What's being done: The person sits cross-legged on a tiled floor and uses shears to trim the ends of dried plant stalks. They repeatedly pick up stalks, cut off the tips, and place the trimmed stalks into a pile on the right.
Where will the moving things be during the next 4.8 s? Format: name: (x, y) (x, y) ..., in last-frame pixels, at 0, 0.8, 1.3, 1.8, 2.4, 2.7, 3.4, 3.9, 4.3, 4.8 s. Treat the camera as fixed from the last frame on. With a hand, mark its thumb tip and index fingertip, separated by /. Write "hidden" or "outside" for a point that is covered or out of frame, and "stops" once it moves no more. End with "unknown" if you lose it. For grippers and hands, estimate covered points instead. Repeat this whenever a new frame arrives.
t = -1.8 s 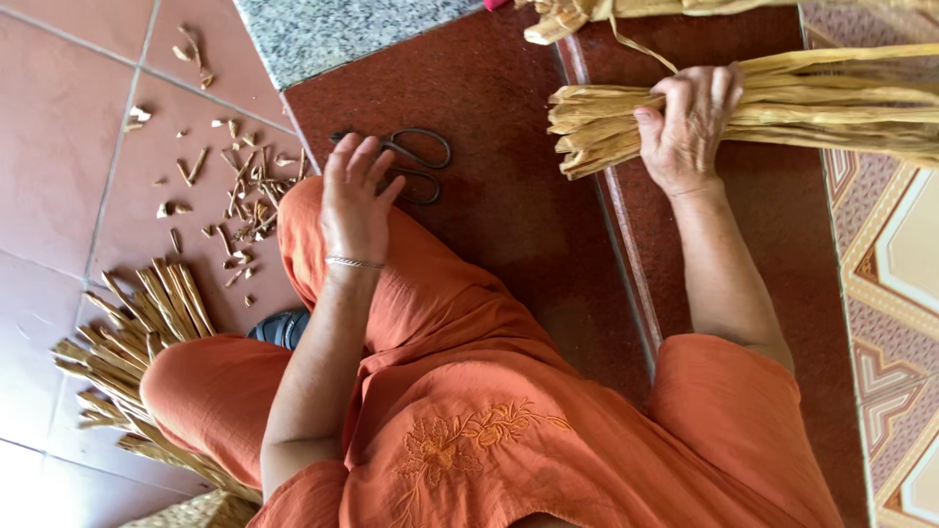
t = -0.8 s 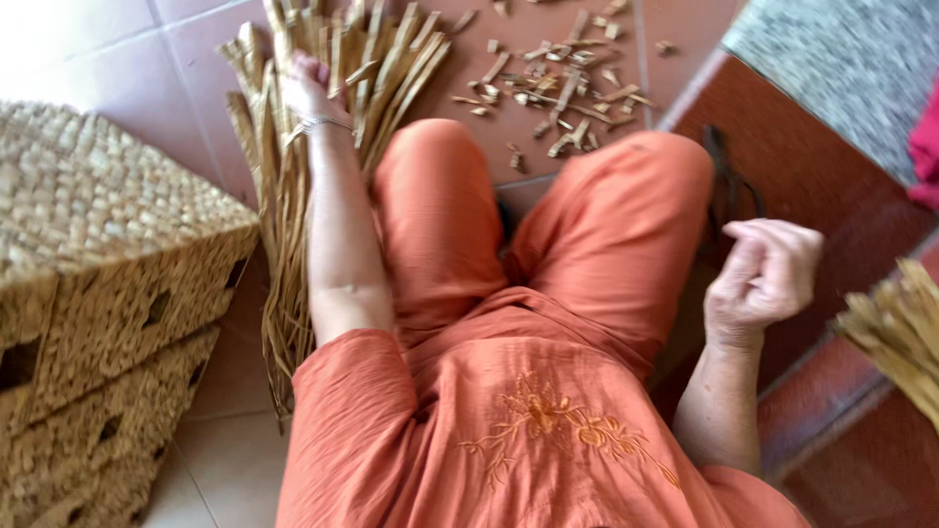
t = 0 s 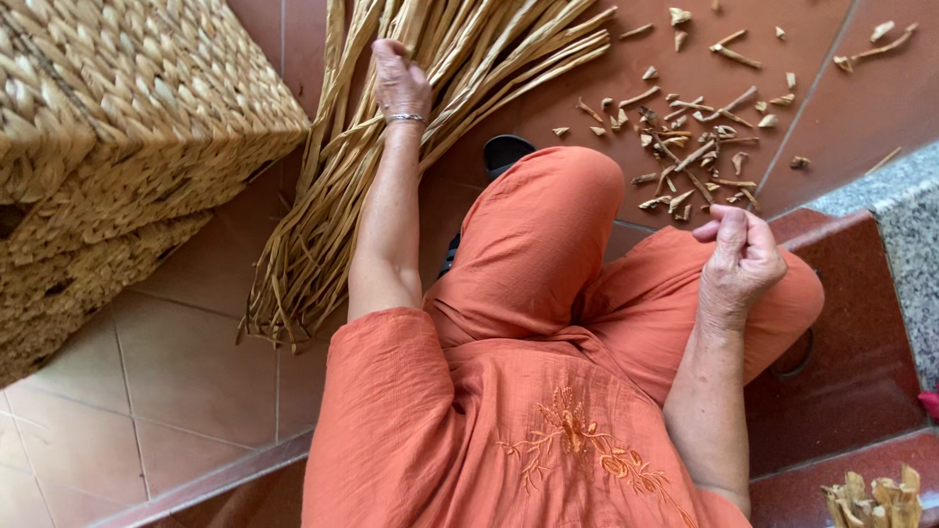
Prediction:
dark metal shears: (797, 352) (797, 352) (797, 352) (797, 352) (797, 352) (797, 352) (784, 358) (847, 365) (711, 268) (701, 279)
small bunch of dried stalks: (384, 88) (368, 59) (610, 175) (680, 239) (671, 291) (652, 265) (648, 240) (659, 235) (658, 224) (651, 237)
left hand: (406, 48)/(400, 28) (386, 28)/(387, 27) (668, 192)/(659, 192) (660, 237)/(678, 220) (691, 288)/(688, 277) (692, 269)/(691, 258) (698, 210)/(696, 196) (706, 215)/(704, 204) (711, 202)/(708, 196) (710, 222)/(705, 211)
right hand: (733, 209)/(716, 210) (684, 194)/(676, 197) (717, 241)/(707, 218) (792, 264)/(780, 250) (723, 280)/(722, 264) (803, 344)/(816, 338) (769, 363)/(809, 372) (847, 390)/(829, 344) (725, 260)/(704, 238) (704, 279)/(700, 238)

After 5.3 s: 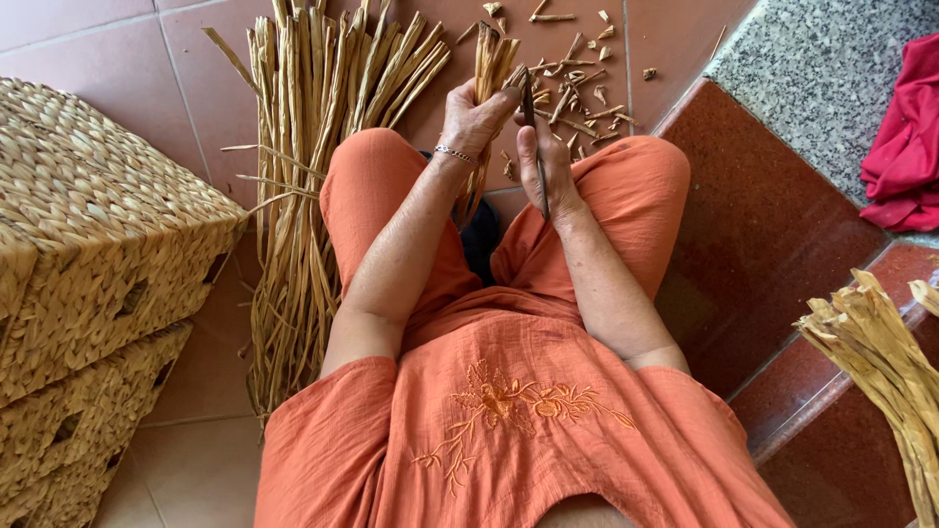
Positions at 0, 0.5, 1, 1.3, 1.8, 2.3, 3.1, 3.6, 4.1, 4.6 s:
dark metal shears: (534, 141) (538, 139) (553, 131) (557, 125) (542, 134) (557, 126) (572, 122) (560, 121) (533, 136) (526, 136)
small bunch of dried stalks: (481, 129) (485, 134) (489, 133) (488, 131) (486, 138) (486, 143) (496, 154) (492, 151) (473, 147) (469, 146)
left hand: (513, 91)/(511, 92) (519, 100)/(517, 104) (523, 101)/(523, 90) (518, 95)/(516, 86) (521, 99)/(515, 97) (520, 97)/(518, 98) (536, 118)/(521, 88) (523, 113)/(524, 111) (509, 89)/(507, 89) (504, 88)/(502, 96)
right hand: (525, 127)/(519, 114) (532, 125)/(525, 122) (561, 106)/(531, 115) (550, 102)/(536, 107) (539, 114)/(528, 106) (553, 110)/(539, 113) (554, 112)/(553, 94) (532, 117)/(533, 105) (524, 121)/(519, 105) (514, 127)/(520, 137)

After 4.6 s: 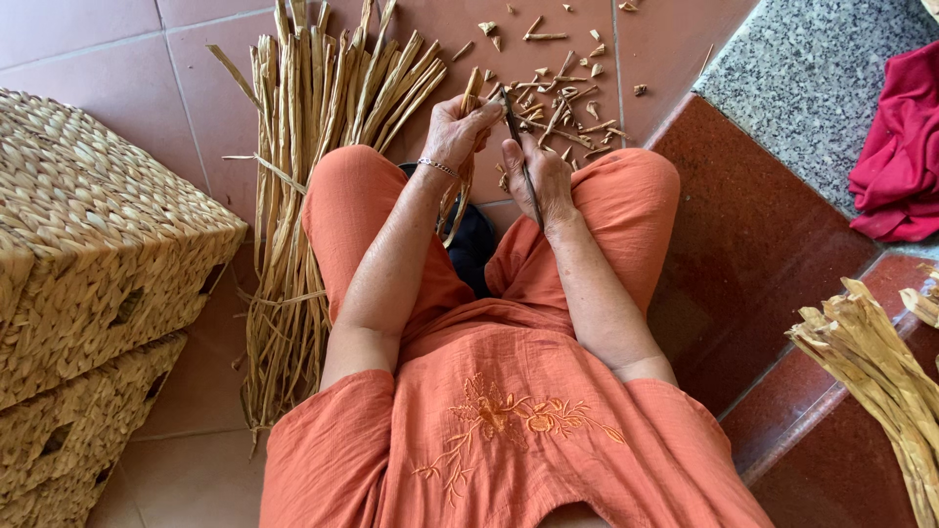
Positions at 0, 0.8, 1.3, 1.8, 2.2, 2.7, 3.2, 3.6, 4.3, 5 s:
dark metal shears: (519, 151) (544, 139) (528, 99) (534, 109) (536, 125) (537, 159) (535, 181) (530, 177) (551, 161) (532, 122)
small bunch of dried stalks: (462, 161) (364, 132) (384, 93) (409, 87) (431, 86) (470, 172) (479, 195) (475, 188) (453, 178) (403, 92)
left hand: (497, 104)/(495, 112) (360, 36)/(366, 51) (418, 53)/(412, 48) (433, 61)/(426, 45) (456, 51)/(451, 29) (499, 119)/(501, 113) (511, 136)/(510, 142) (506, 132)/(504, 143) (495, 118)/(476, 112) (424, 76)/(411, 70)
right hand: (506, 143)/(513, 152) (551, 116)/(524, 130) (529, 77)/(507, 95) (532, 85)/(515, 101) (531, 102)/(515, 118) (523, 144)/(519, 130) (525, 171)/(522, 161) (517, 167)/(522, 159) (554, 134)/(525, 148) (532, 99)/(512, 117)

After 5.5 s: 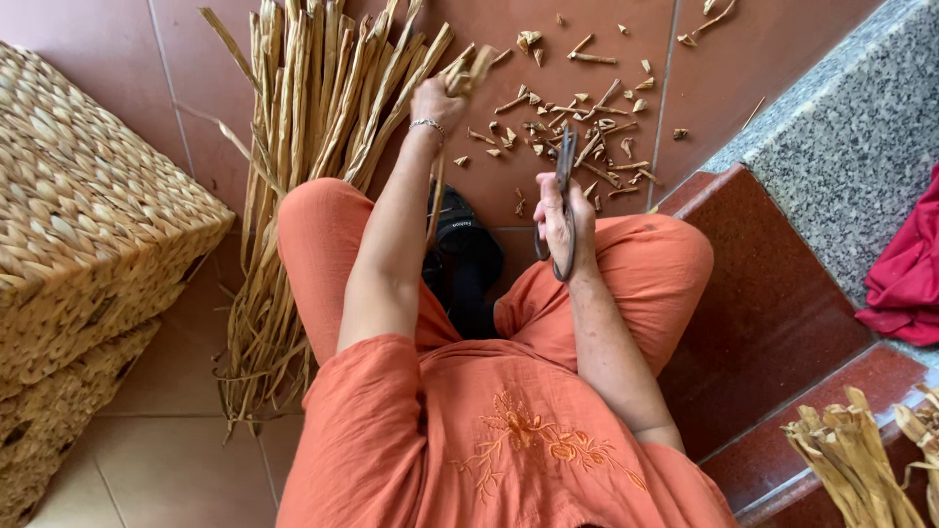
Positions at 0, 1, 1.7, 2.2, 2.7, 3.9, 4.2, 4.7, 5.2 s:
dark metal shears: (562, 202) (605, 253) (553, 270) (549, 258) (556, 247) (586, 205) (621, 223) (606, 245) (560, 272)
small bunch of dried stalks: (443, 129) (516, 268) (495, 260) (498, 258) (494, 258) (460, 170) (478, 267) (509, 270) (496, 263)
left hand: (468, 92)/(464, 95) (565, 254)/(558, 237) (536, 218)/(530, 219) (538, 215)/(534, 218) (535, 214)/(532, 213) (501, 117)/(495, 110) (521, 233)/(522, 229) (563, 246)/(562, 233) (538, 203)/(538, 203)
right hand: (549, 184)/(538, 183) (572, 251)/(594, 226) (547, 273)/(543, 226) (539, 254)/(541, 230) (556, 241)/(538, 231) (565, 194)/(564, 187) (588, 214)/(614, 196) (566, 245)/(590, 227) (547, 270)/(552, 230)

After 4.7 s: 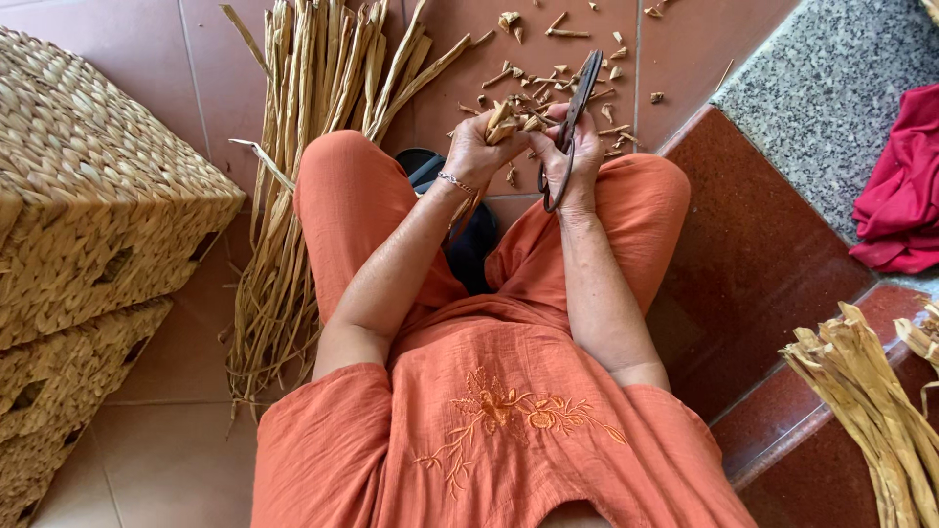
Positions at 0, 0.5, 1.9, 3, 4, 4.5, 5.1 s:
dark metal shears: (568, 129) (524, 155) (517, 157) (520, 159) (551, 122) (552, 116) (535, 154)
small bunch of dried stalks: (478, 169) (466, 162) (465, 165) (469, 172) (430, 68) (458, 70) (477, 155)
left hand: (528, 138)/(527, 126) (500, 92)/(501, 97) (499, 99)/(500, 104) (509, 116)/(505, 126) (455, 39)/(455, 33) (491, 16)/(478, 11) (517, 102)/(513, 103)
right hand: (529, 133)/(551, 113) (507, 141)/(516, 121) (506, 143)/(506, 131) (508, 142)/(513, 138) (562, 89)/(529, 104) (553, 88)/(529, 103) (521, 135)/(527, 121)

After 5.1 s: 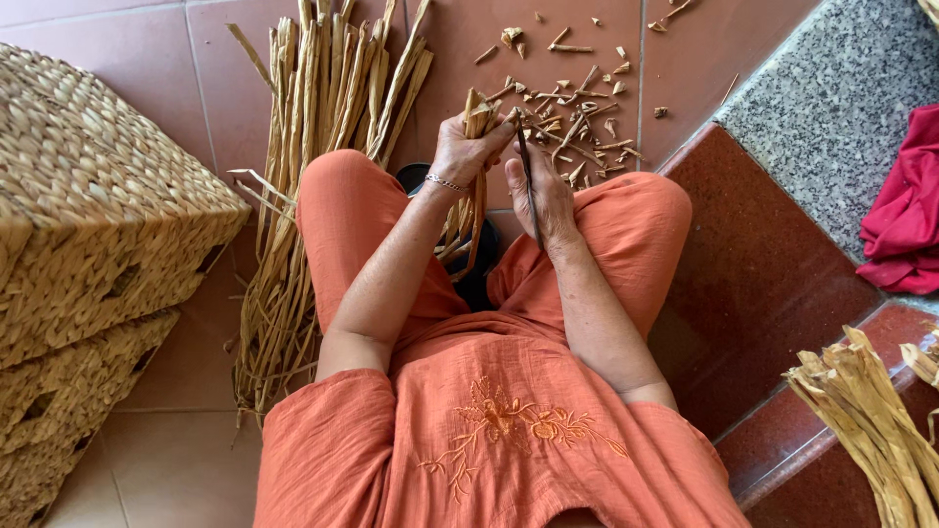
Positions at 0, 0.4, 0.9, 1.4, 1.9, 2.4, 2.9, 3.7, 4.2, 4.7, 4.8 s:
dark metal shears: (528, 176) (529, 185) (529, 185) (639, 197) (717, 246) (729, 283) stops
small bunch of dried stalks: (471, 176) (475, 188) (473, 187) (476, 190) (528, 184) (579, 188) (688, 216) (667, 319) (570, 286) (471, 216) (476, 229)
left hand: (511, 124)/(507, 125) (516, 137)/(510, 142) (513, 135)/(511, 140) (536, 139)/(519, 129) (622, 101)/(610, 106) (769, 95)/(766, 80) (648, 279)/(645, 252) (457, 41)/(479, 55) outside (488, 83)/(495, 101) (499, 110)/(505, 122)
right hand: (513, 159)/(521, 142) (521, 172)/(520, 170) (522, 172)/(517, 166) (663, 176)/(612, 171) (695, 254)/(731, 238) (669, 246)/(736, 201) (788, 196)/(767, 183) (841, 384)/(776, 376) (710, 276)/(703, 264) (507, 192)/(551, 155) (566, 196)/(584, 178)

